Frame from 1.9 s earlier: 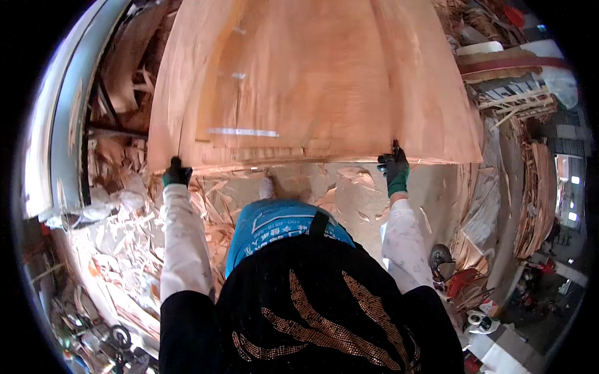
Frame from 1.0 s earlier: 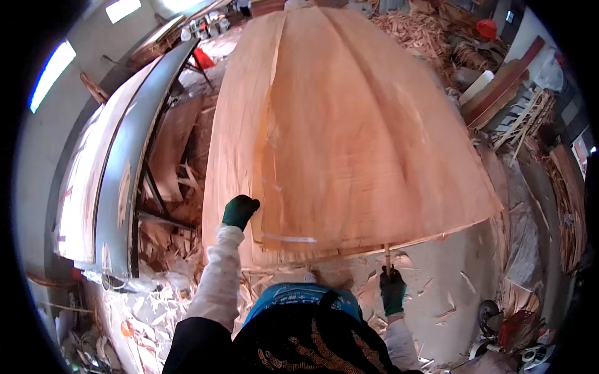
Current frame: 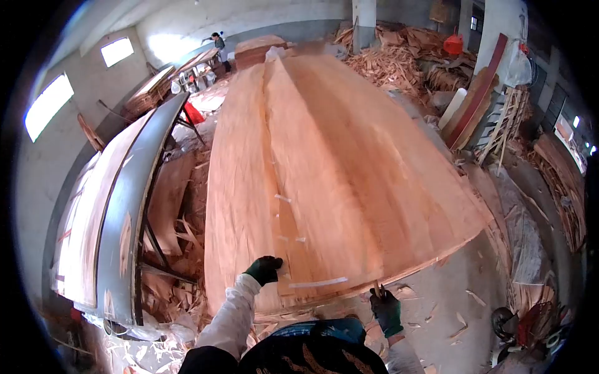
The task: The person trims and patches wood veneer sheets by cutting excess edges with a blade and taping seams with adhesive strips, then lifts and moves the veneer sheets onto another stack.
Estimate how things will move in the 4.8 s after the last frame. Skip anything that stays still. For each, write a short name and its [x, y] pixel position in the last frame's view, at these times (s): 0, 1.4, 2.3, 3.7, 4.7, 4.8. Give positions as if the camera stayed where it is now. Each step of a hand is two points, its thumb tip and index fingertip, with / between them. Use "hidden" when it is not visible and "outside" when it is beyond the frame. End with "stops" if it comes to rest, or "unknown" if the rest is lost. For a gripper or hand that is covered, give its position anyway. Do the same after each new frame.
large wood veneer sheet: [351, 173] [443, 156] [417, 155] [313, 186] stops
long bamboo stick: [377, 287] [463, 242] [450, 155] [441, 141] [451, 187] [451, 187]
small cutting blade: [383, 291] [455, 246] hidden [454, 213] [478, 222] [476, 214]
left hand: [279, 264]/[280, 260] [439, 189]/[436, 185] [481, 190]/[475, 190] [401, 237]/[396, 226] stops
right hand: [371, 295]/[373, 294] [447, 250]/[447, 254] [456, 251]/[456, 253] [450, 219]/[448, 224] [477, 224]/[481, 217] [478, 221]/[483, 212]

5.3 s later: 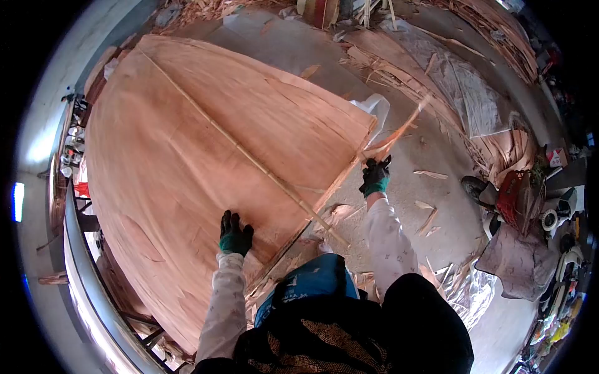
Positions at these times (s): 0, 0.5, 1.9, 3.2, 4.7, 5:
long bamboo stick: [241, 150] [241, 150] [105, 236] [99, 256] [99, 256] hidden
small cutting blade: [368, 162] [381, 179] [163, 298] [171, 307] hidden hidden
long pointed veneer strip: [398, 134] [402, 163] hidden hidden hidden hidden
left hand: [249, 228]/[236, 214] [248, 227]/[234, 212] [202, 302]/[197, 291] outside [67, 294]/[62, 290] [75, 293]/[72, 288]
right hand: [371, 158]/[384, 153] [374, 193]/[376, 185] [162, 303]/[164, 299] [171, 310]/[175, 307] [103, 254]/[104, 249] [105, 236]/[107, 233]

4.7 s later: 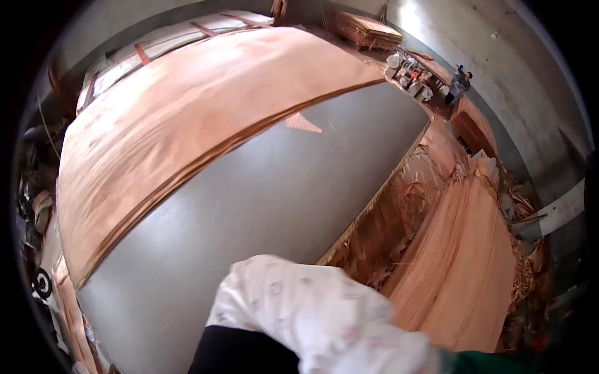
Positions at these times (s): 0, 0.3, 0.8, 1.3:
left hand: [405, 353]/[436, 349] [345, 252]/[362, 237] [376, 187]/[378, 176] [407, 178]/[408, 170]
right hand: [376, 330]/[380, 327] [391, 311]/[390, 307] [411, 174]/[411, 177] [379, 162]/[376, 162]

